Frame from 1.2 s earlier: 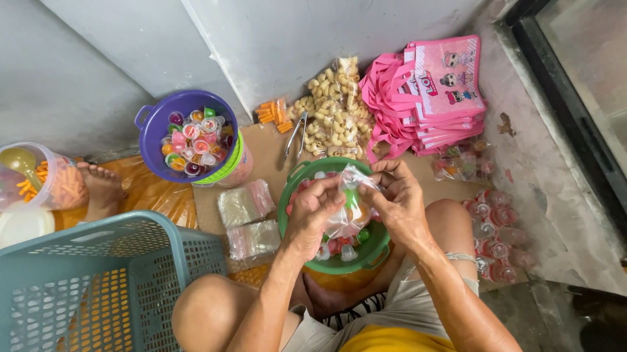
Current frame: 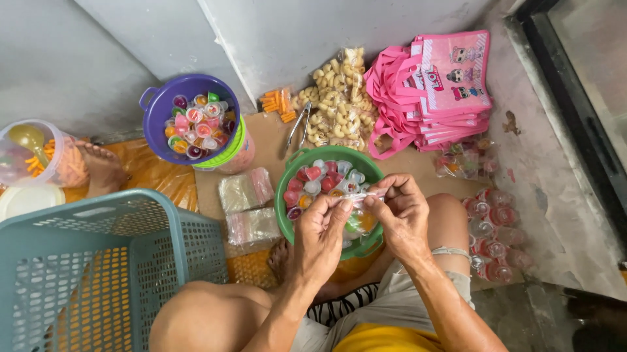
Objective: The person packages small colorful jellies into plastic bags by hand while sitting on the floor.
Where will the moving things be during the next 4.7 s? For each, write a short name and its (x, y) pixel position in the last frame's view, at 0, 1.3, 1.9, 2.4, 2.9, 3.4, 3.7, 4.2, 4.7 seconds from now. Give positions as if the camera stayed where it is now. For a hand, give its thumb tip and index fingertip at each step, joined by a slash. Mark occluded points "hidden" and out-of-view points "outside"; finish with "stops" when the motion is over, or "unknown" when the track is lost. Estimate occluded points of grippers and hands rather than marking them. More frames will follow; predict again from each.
small clear plastic bag of jelly cups: (358, 215) (418, 335) (336, 302) (314, 279) (322, 274) (331, 270) (337, 266) (338, 262) (337, 254)
left hand: (347, 204)/(354, 206) (405, 334)/(386, 305) (323, 300)/(309, 277) (304, 279)/(290, 257) (310, 270)/(301, 260) (316, 265)/(309, 251) (326, 262)/(316, 240) (332, 260)/(320, 240) (318, 247)/(320, 239)
right hand: (370, 198)/(381, 184) (434, 320)/(446, 307) (343, 291)/(349, 271) (319, 271)/(324, 250) (335, 258)/(346, 235) (347, 258)/(352, 233) (345, 258)/(354, 241) (354, 247)/(363, 239) (354, 242)/(361, 232)

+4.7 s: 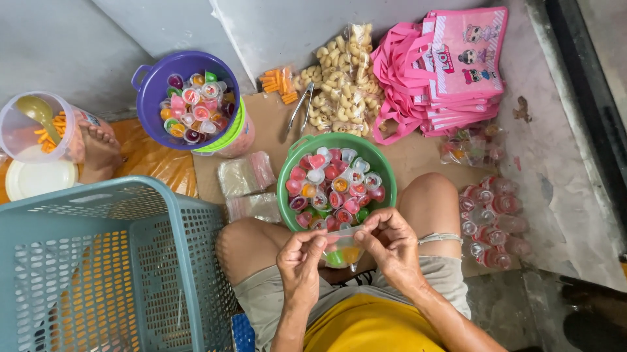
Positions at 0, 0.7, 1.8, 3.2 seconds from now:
small clear plastic bag of jelly cups: (343, 249) (344, 239) (348, 249) (354, 256)
left hand: (323, 242)/(325, 233) (328, 247)/(325, 222) (332, 245)/(320, 231) (333, 260)/(316, 235)
right hand: (360, 237)/(368, 227) (338, 274)/(347, 261) (364, 246)/(381, 224) (373, 250)/(390, 242)

